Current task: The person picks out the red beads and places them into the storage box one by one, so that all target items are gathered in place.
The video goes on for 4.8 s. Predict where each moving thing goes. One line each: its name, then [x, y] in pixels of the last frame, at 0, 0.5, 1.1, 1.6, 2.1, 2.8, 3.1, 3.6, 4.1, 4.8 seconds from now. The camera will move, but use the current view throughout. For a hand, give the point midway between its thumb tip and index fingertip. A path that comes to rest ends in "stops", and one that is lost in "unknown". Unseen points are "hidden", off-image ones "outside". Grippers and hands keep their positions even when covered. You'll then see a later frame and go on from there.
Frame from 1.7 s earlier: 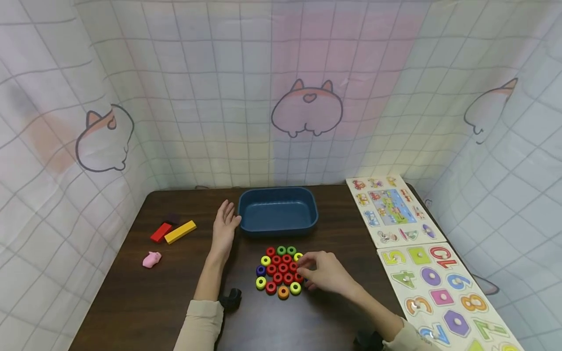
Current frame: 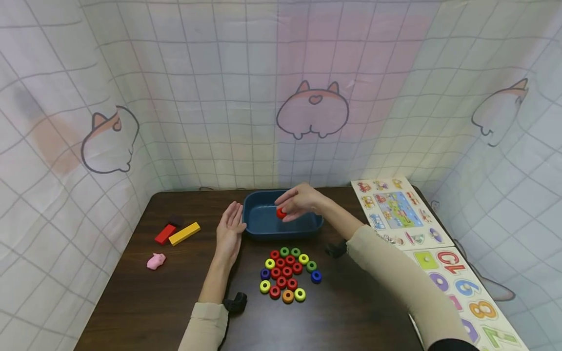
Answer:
red ring bead: [281, 213] [261, 209] [254, 212] stops
red ring bead: [297, 268] [297, 268] [297, 268] [297, 268] [297, 268] [294, 269] [285, 237] [268, 210] stops
right hand: [279, 206] [261, 203] [257, 206] [268, 220] [295, 255] [291, 255] [283, 227] [267, 203] [266, 203] [285, 254]

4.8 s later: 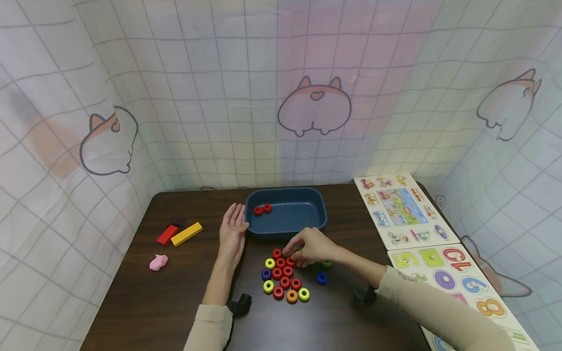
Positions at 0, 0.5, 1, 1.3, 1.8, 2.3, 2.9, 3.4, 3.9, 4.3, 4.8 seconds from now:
red ring bead: [291, 261] [291, 263] [277, 215] [278, 209] [274, 206] stops
red ring bead: [277, 253] [277, 253] [277, 253] [277, 253] [277, 253] [277, 253] [279, 261] [277, 228] [282, 206] stops
right hand: [288, 254] [287, 255] [276, 208] [275, 203] [275, 201] [276, 241] [277, 254] [275, 221] [281, 202] [281, 203] [281, 251]

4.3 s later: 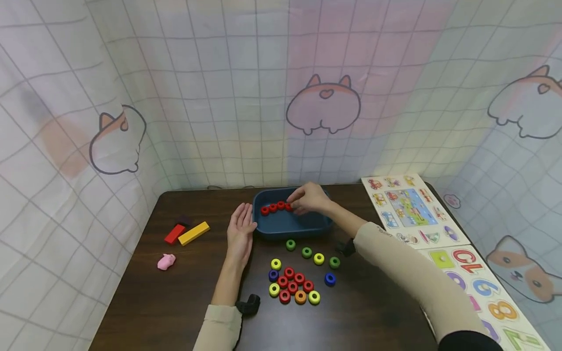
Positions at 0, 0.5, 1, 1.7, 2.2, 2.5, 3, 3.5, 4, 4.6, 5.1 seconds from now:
red ring bead: [289, 272] [289, 272] [290, 274] [302, 208] stops
red ring bead: [299, 278] [299, 278] [299, 278] [299, 278] [299, 278] [299, 278] [299, 278] [298, 286] [286, 253] [270, 217] [266, 221]
right hand: [289, 203] [289, 251] [285, 265] [299, 202] [297, 201] [295, 202] [295, 261] [293, 275] [285, 243] [269, 211] [270, 215]

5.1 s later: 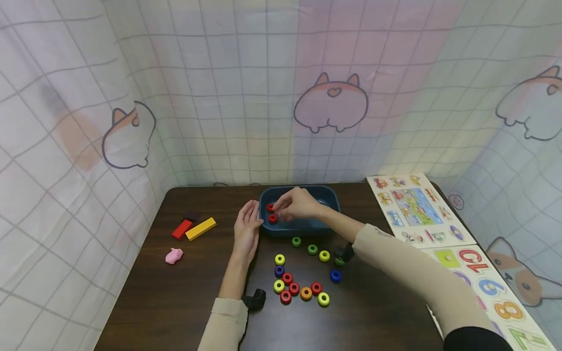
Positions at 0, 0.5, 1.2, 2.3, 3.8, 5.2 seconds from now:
red ring bead: [287, 279] [287, 279] [287, 276] [281, 215] stops
red ring bead: [316, 288] [316, 288] [316, 288] [316, 288] [301, 231] [290, 218]
right hand: [276, 212] [285, 264] [284, 265] [287, 212] [297, 225] [289, 282]

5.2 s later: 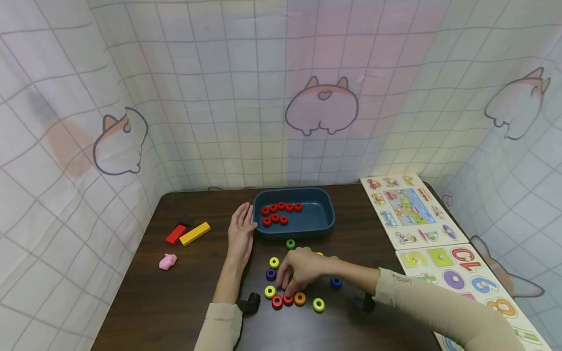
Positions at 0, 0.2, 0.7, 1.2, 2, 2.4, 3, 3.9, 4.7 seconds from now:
red ring bead: [288, 298] [288, 301] [286, 267] [294, 215] stops
red ring bead: [277, 302] [277, 302] [277, 302] [277, 302] [277, 302] [276, 305] [278, 291] [294, 227] [301, 220]
right hand: [283, 285] [282, 290] [281, 257] [290, 209] [279, 235] [271, 297] [273, 281] [294, 216] [298, 222]

